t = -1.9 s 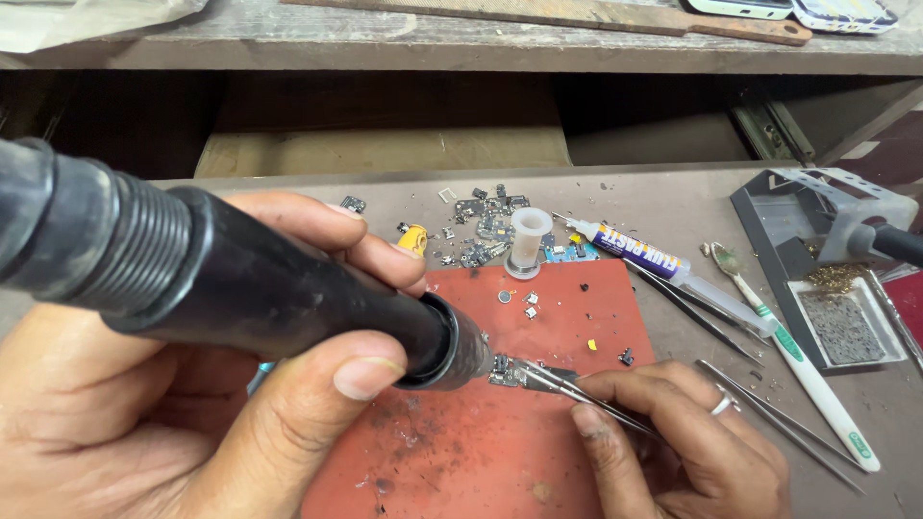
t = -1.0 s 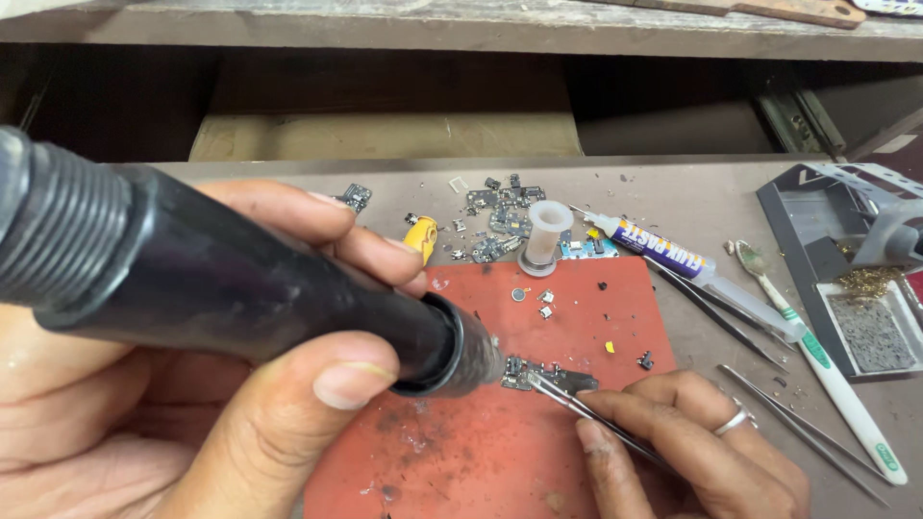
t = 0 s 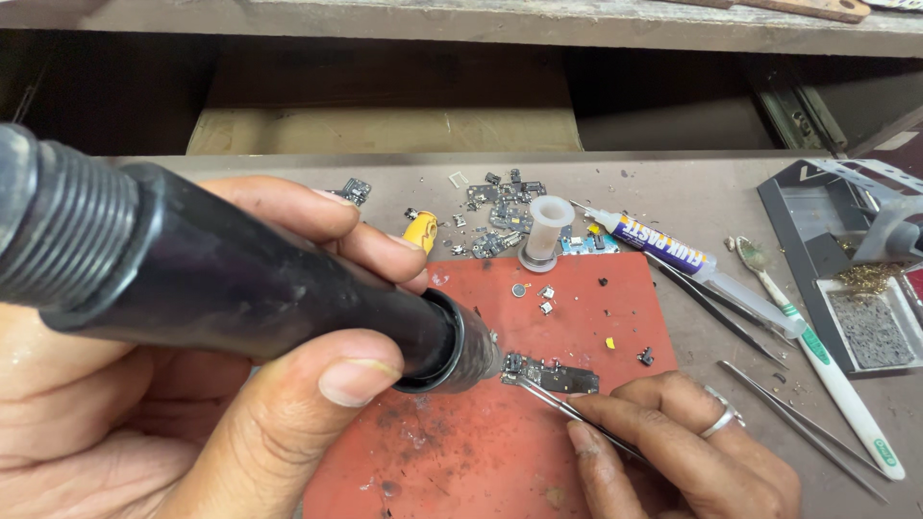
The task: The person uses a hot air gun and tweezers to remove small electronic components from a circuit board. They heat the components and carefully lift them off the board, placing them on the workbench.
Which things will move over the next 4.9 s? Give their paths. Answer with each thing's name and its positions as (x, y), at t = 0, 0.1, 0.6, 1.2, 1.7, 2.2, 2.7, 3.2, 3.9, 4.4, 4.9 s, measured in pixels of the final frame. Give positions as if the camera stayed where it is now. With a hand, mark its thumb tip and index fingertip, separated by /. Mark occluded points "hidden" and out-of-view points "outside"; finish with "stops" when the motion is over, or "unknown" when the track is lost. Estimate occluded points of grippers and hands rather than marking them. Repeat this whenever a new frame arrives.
black hot air gun: (242, 277) (242, 277) (244, 282) (246, 280) (245, 281) (251, 287) (253, 286) (253, 285) (255, 284) (259, 290) (247, 279)
curved metal tweezers: (584, 420) (584, 420) (576, 414) (575, 409) (573, 408) (569, 406) (576, 392) (572, 387) (576, 387) (612, 381) (581, 389)
left hand: (382, 330)/(314, 219) (381, 333)/(315, 219) (382, 336)/(317, 224) (406, 337)/(328, 219) (385, 337)/(321, 225) (397, 345)/(328, 226) (384, 347)/(321, 227) (390, 349)/(329, 227) (387, 348)/(327, 233) (389, 357)/(334, 232) (388, 336)/(327, 221)
right hand: (585, 425)/(594, 391) (585, 424)/(593, 390) (584, 418)/(593, 390) (583, 416)/(592, 388) (581, 413)/(591, 388) (573, 415)/(586, 387) (588, 396)/(599, 373) (585, 395)/(593, 371) (586, 396)/(595, 366) (619, 381)/(632, 363) (602, 398)/(610, 373)

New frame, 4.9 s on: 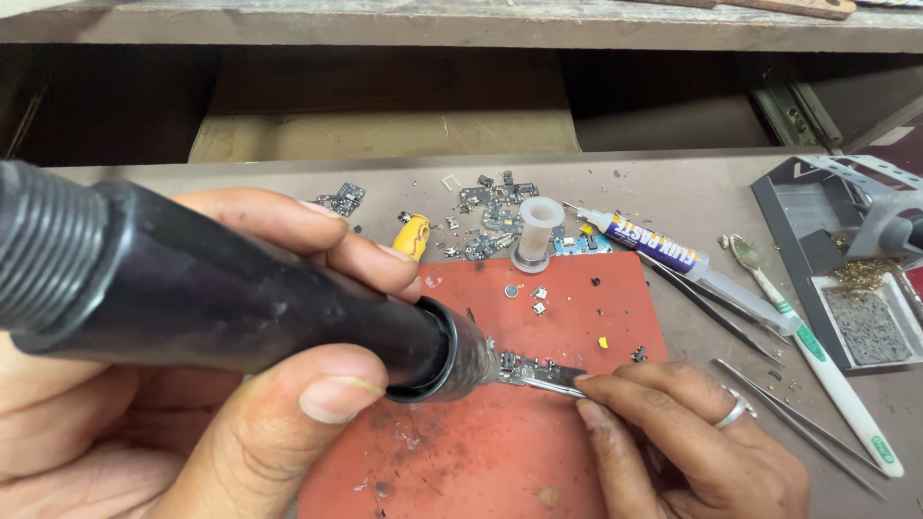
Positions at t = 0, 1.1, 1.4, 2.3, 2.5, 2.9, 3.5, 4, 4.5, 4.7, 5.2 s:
black hot air gun: (228, 293) (238, 296) (237, 301) (272, 305) (264, 307) (269, 295) (272, 298) (255, 293) (248, 289) (275, 297) (272, 291)
left hand: (371, 346)/(310, 232) (378, 356)/(315, 240) (376, 361)/(316, 240) (388, 359)/(336, 250) (385, 357)/(330, 248) (385, 354)/(331, 244) (389, 360)/(336, 242) (387, 352)/(333, 241) (381, 354)/(325, 237) (390, 359)/(342, 248) (382, 349)/(333, 240)
right hand: (596, 400)/(603, 375) (585, 402)/(589, 375) stops

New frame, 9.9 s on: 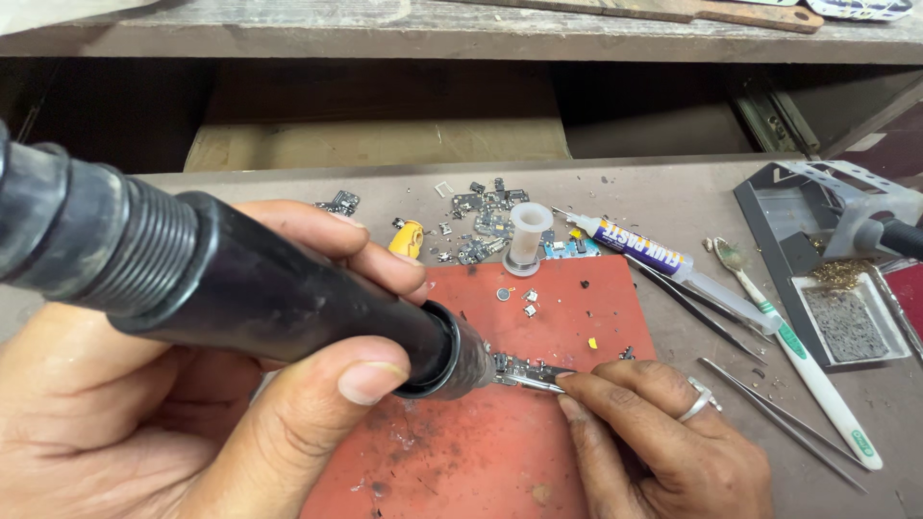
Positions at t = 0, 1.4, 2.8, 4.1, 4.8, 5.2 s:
black hot air gun: (265, 288) (271, 293) (275, 290) (268, 287) (272, 289) (280, 300)

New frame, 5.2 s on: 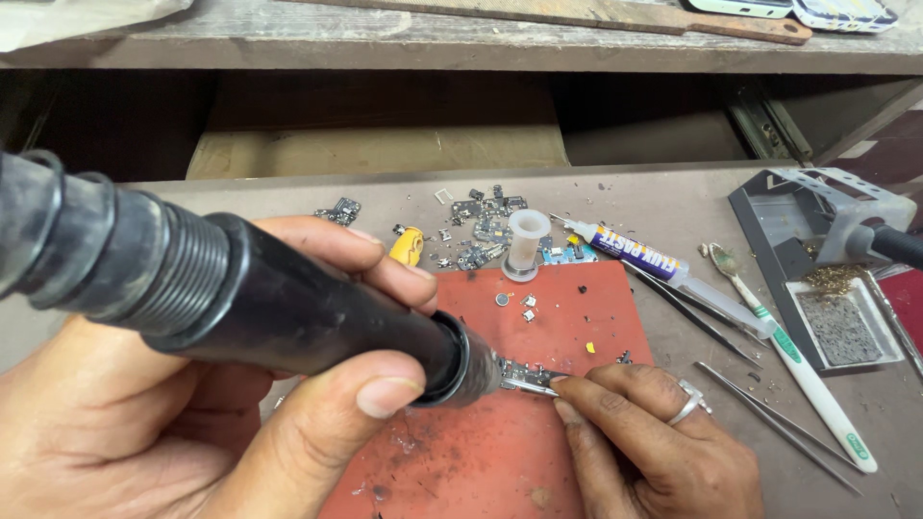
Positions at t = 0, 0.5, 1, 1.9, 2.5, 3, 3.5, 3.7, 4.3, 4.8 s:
black hot air gun: (287, 306) (279, 295) (268, 293) (292, 280) (274, 279) (266, 278) (269, 288) (270, 293) (264, 298) (278, 303)
curved metal tweezers: (552, 392) (554, 392) (632, 379) (607, 389) (635, 374) (583, 414) (578, 419) (575, 414) (571, 420) (579, 416)
left hand: (392, 352)/(347, 248) (383, 347)/(339, 246) (374, 343)/(328, 243) (395, 333)/(347, 231) (367, 327)/(326, 227) (365, 334)/(326, 231) (375, 344)/(333, 237) (376, 345)/(333, 240) (376, 351)/(332, 244) (387, 355)/(346, 250)
right hand: (567, 409)/(569, 380) (572, 410)/(571, 382) (639, 392)/(651, 364) (620, 410)/(629, 380) (645, 395)/(642, 360) (587, 429)/(594, 399) (583, 426)/(594, 397) (594, 423)/(594, 397) (595, 433)/(591, 415) (602, 431)/(598, 412)

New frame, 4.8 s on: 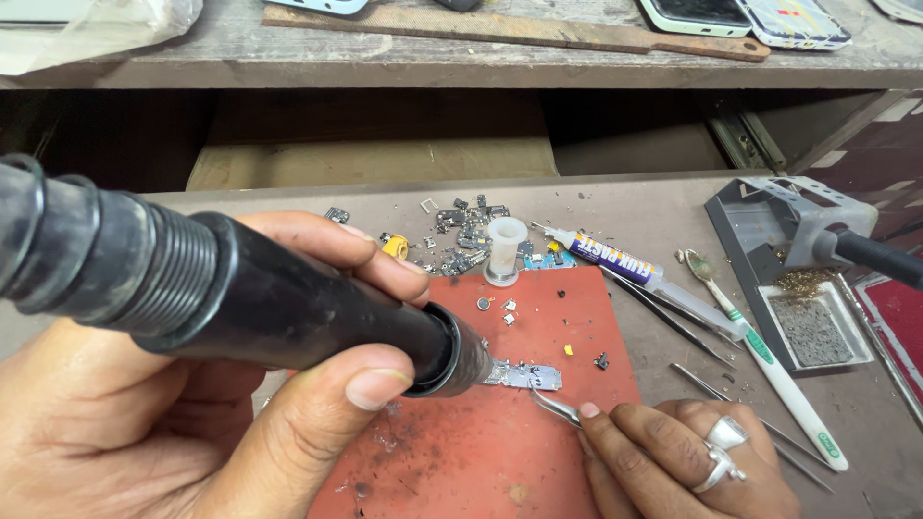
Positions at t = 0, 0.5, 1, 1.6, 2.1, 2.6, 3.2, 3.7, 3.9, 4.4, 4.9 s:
black hot air gun: (283, 300) (262, 290) (245, 278) (244, 281) (253, 288) (254, 290) (262, 289) (266, 286) (265, 289) stops
curved metal tweezers: (573, 417) (584, 392) (595, 375) (596, 363) (551, 426) (552, 423) (627, 324) (648, 323) (655, 332) (650, 345) (603, 397)
left hand: (387, 351)/(349, 250) (383, 336)/(331, 234) (369, 321)/(312, 224) (369, 328)/(318, 229) (375, 335)/(326, 237) (372, 339)/(323, 240) (380, 330)/(333, 235) (383, 334)/(335, 234) (385, 333)/(337, 234) (385, 338)/(338, 237) (379, 344)/(334, 238)
right hand: (595, 432)/(590, 413) (610, 407)/(612, 386) (618, 391)/(603, 365) (613, 385)/(610, 359) (567, 442)/(567, 415) (572, 440)/(574, 416) (639, 340)/(636, 317) (680, 350)/(663, 314) (685, 354)/(672, 326) (668, 366)/(661, 338) (619, 418)/(614, 384)

